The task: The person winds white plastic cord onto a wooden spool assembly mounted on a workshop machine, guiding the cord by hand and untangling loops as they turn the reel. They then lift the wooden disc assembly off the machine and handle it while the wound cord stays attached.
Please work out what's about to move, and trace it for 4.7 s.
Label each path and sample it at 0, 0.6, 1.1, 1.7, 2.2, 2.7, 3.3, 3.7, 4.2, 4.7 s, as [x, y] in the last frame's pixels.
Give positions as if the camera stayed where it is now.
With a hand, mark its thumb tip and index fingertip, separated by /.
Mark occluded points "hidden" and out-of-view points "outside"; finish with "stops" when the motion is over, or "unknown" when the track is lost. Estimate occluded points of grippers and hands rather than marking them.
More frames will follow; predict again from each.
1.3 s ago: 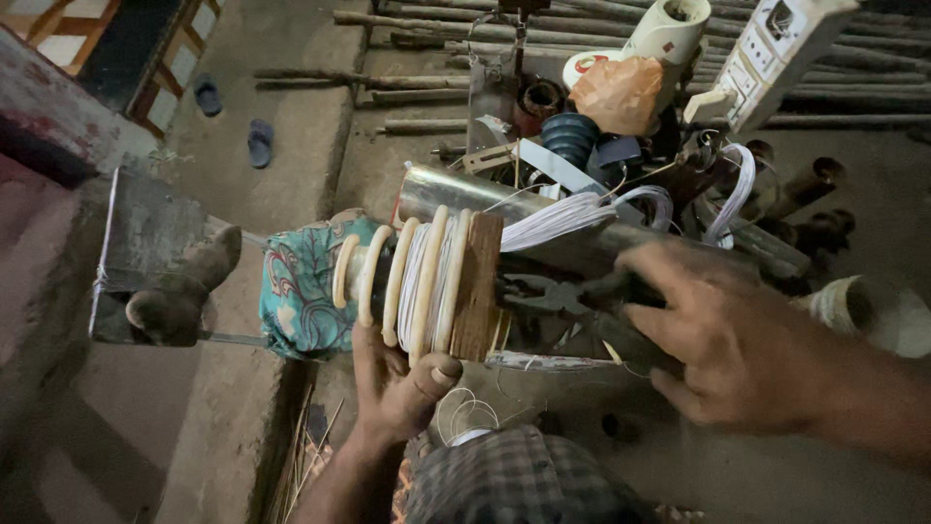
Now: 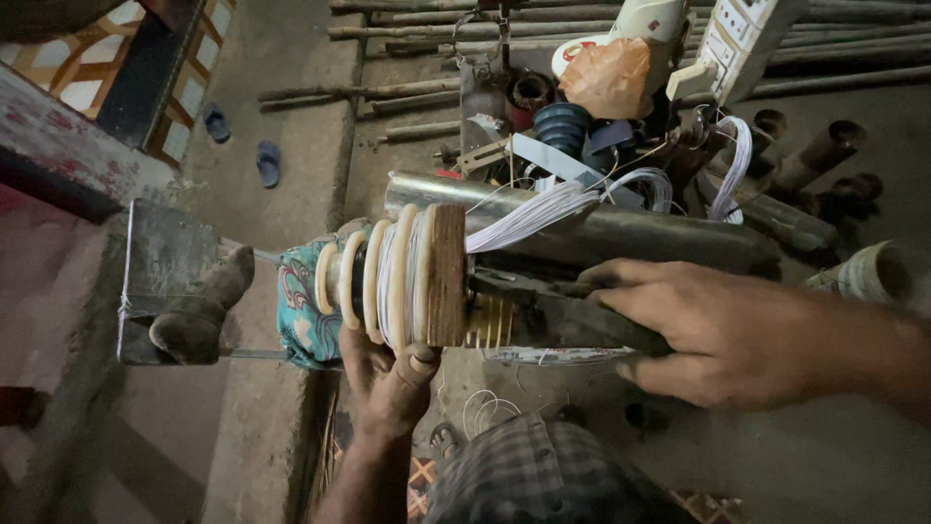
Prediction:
cream stepped spool wound with white cord: [384, 277] [380, 274] [367, 275] [250, 318] [299, 295] [394, 260] [405, 252] [406, 248] [406, 249] [401, 237]
slotted wooden board: [448, 275] [448, 275] [448, 275] [448, 275] [448, 275] [448, 275] [448, 275] [448, 275] [448, 275] [438, 238]
dark metal pliers: [553, 297] [550, 293] [552, 270] [673, 323] hidden hidden hidden hidden hidden hidden
left hand: [424, 348]/[376, 284] [415, 346]/[382, 272] [393, 343]/[358, 287] [321, 379]/[304, 338] [316, 382]/[317, 342] [424, 319]/[394, 256] [442, 310]/[405, 248] [444, 309]/[411, 255] [445, 307]/[411, 253] [443, 288]/[428, 237]
right hand: [637, 372]/[609, 311] [612, 368]/[572, 299] [605, 284]/[638, 245] [628, 335]/[650, 331] [705, 313]/[717, 305] [529, 279]/[527, 255] [500, 238]/[506, 215] [510, 246]/[518, 222] [504, 240]/[503, 215] [473, 305]/[452, 214]

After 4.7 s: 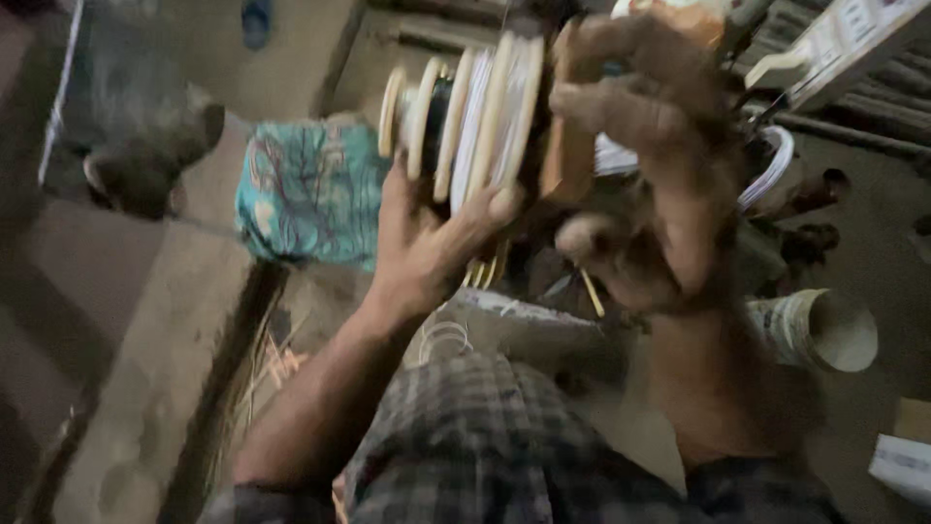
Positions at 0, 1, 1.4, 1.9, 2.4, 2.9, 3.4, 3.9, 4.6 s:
cream stepped spool wound with white cord: [468, 124] [481, 188] [481, 204] [502, 194] [522, 209] [496, 225] [473, 259] [464, 290] [422, 361]
slotted wooden board: [570, 124] [519, 111] [554, 127] [559, 143] stops
left hand: [506, 199]/[494, 136] [436, 174]/[404, 57] [488, 196]/[459, 69] [502, 195]/[471, 90] [514, 216]/[494, 102] [499, 226]/[468, 140] [469, 270]/[441, 182] [459, 304]/[441, 236] [429, 333]/[422, 300]
right hand: [570, 224]/[585, 101] [576, 201]/[573, 114] [613, 203]/[627, 128] [531, 271]/[593, 170] [547, 290]/[534, 273] [532, 285]/[514, 292] [500, 310]/[495, 298] [482, 322]/[474, 308] [465, 343]/[457, 323]

